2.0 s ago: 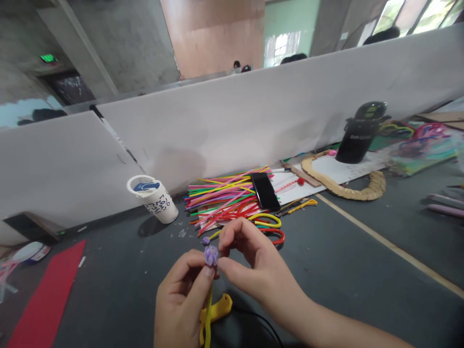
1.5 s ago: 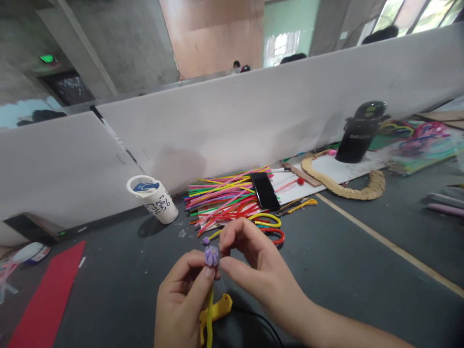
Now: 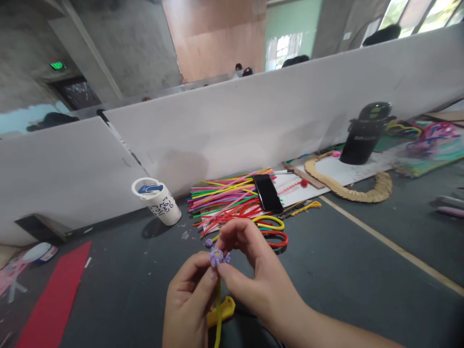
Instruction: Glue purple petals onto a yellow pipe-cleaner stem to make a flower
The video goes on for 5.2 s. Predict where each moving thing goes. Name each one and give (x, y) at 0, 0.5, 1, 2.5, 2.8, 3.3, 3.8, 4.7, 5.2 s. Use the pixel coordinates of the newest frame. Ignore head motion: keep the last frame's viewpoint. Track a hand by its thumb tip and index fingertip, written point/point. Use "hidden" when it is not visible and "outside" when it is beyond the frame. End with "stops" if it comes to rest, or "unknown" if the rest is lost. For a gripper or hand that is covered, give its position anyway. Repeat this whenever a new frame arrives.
purple flower on yellow pipe-cleaner stem: (216, 260) (217, 260) (216, 260) (216, 263) (210, 259) (188, 252) (182, 275) (225, 329) (226, 330)
left hand: (220, 263)/(219, 262) (220, 263)/(220, 261) (221, 263)/(220, 264) (220, 267)/(219, 273) (218, 263)/(217, 265) (197, 256)/(200, 266) (177, 274)/(187, 275) unknown
right hand: (223, 267)/(223, 238) (225, 266)/(223, 235) (226, 270)/(223, 239) (224, 272)/(216, 255) (226, 269)/(220, 250) (225, 288)/(225, 293) (204, 311)/(199, 307) outside/(195, 325) outside/(200, 335)

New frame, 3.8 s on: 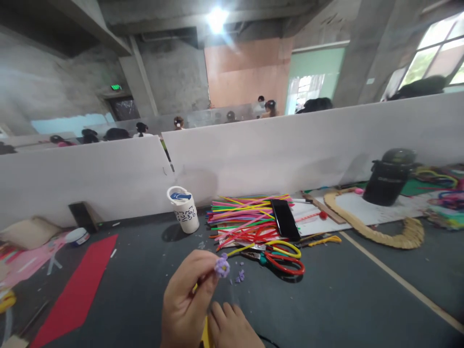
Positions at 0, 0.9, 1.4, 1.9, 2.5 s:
purple flower on yellow pipe-cleaner stem: (222, 268) (263, 307) (265, 306) (230, 271) (205, 246)
right hand: (213, 325)/(209, 320) (250, 323)/(243, 296) (255, 315)/(246, 305) (274, 277)/(263, 277) (209, 325)/(207, 318)

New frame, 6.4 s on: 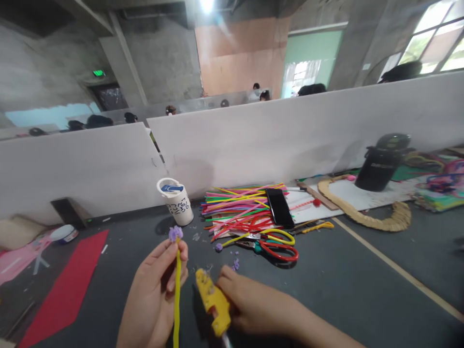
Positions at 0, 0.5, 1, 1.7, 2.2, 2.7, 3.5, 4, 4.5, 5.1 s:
purple flower on yellow pipe-cleaner stem: (176, 236) (196, 239) (199, 239) (226, 253) (234, 256) (230, 253) (235, 258) stops
yellow hot glue gun: (215, 304) (243, 297) stops
small purple petal: hidden hidden hidden (244, 252) (242, 262) (243, 265) (244, 257) (243, 263) (241, 261) hidden
left hand: (186, 243)/(183, 251) (201, 243)/(200, 250) (204, 244)/(204, 248) (233, 254)/(232, 265) (242, 260)/(240, 266) (238, 258)/(236, 265) (245, 260)/(242, 272) (243, 261)/(239, 273) (245, 262)/(242, 272) (238, 264)/(236, 277)
right hand: (229, 316)/(218, 303) (225, 270)/(225, 268) (217, 264)/(218, 262) (247, 251)/(248, 254) (246, 257)/(250, 264) (245, 260)/(250, 269) (249, 248)/(253, 257) (246, 259)/(251, 268) (244, 258)/(247, 266) (248, 265)/(239, 269)

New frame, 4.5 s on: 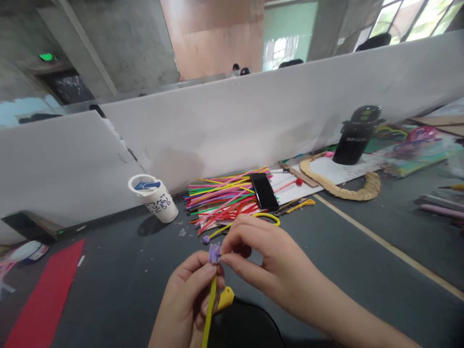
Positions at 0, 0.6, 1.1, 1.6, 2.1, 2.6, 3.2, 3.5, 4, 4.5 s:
purple flower on yellow pipe-cleaner stem: (215, 256) (210, 257) (210, 258) (209, 258) (209, 257) (213, 262) (210, 276) (220, 294) (224, 294) (217, 276)
left hand: (223, 260)/(222, 269) (215, 262)/(215, 276) (217, 266)/(214, 274) (222, 266)/(216, 268) (216, 262)/(218, 268) (224, 264)/(220, 266) (214, 278)/(222, 279) (219, 289)/(226, 281) (225, 287)/(231, 290) (224, 275)/(226, 277)
right hand: (222, 254)/(225, 263) (223, 264)/(215, 269) (225, 264)/(213, 270) (224, 263)/(211, 269) (228, 257)/(226, 267) (228, 263)/(222, 279) (233, 289)/(218, 271) (232, 306)/(208, 291) (231, 315)/(216, 294) (238, 272)/(235, 269)

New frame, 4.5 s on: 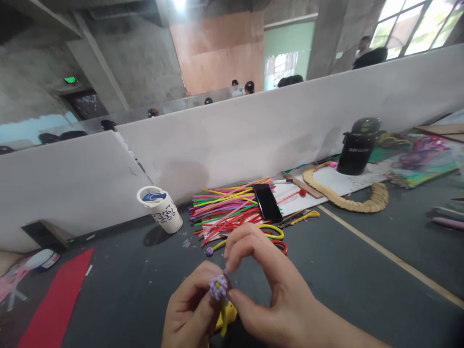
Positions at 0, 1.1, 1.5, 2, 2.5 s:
purple flower on yellow pipe-cleaner stem: (218, 287) (220, 275) (220, 272) (222, 273) (221, 277)
right hand: (238, 284)/(234, 281) (241, 290)/(221, 293) (212, 293)/(204, 262) (217, 292)/(211, 281) (215, 300)/(207, 270)

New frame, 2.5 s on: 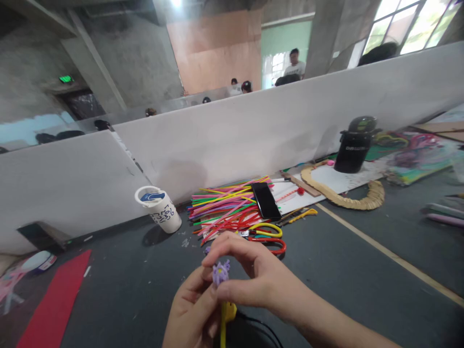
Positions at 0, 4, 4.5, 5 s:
purple flower on yellow pipe-cleaner stem: (220, 276) (224, 322) (222, 328) (223, 320)
left hand: (228, 277)/(225, 274) (238, 333)/(225, 321) (242, 342)/(228, 318) (215, 314)/(229, 298)
right hand: (213, 299)/(206, 269) outside/(193, 333) outside/(190, 342) (211, 328)/(217, 324)

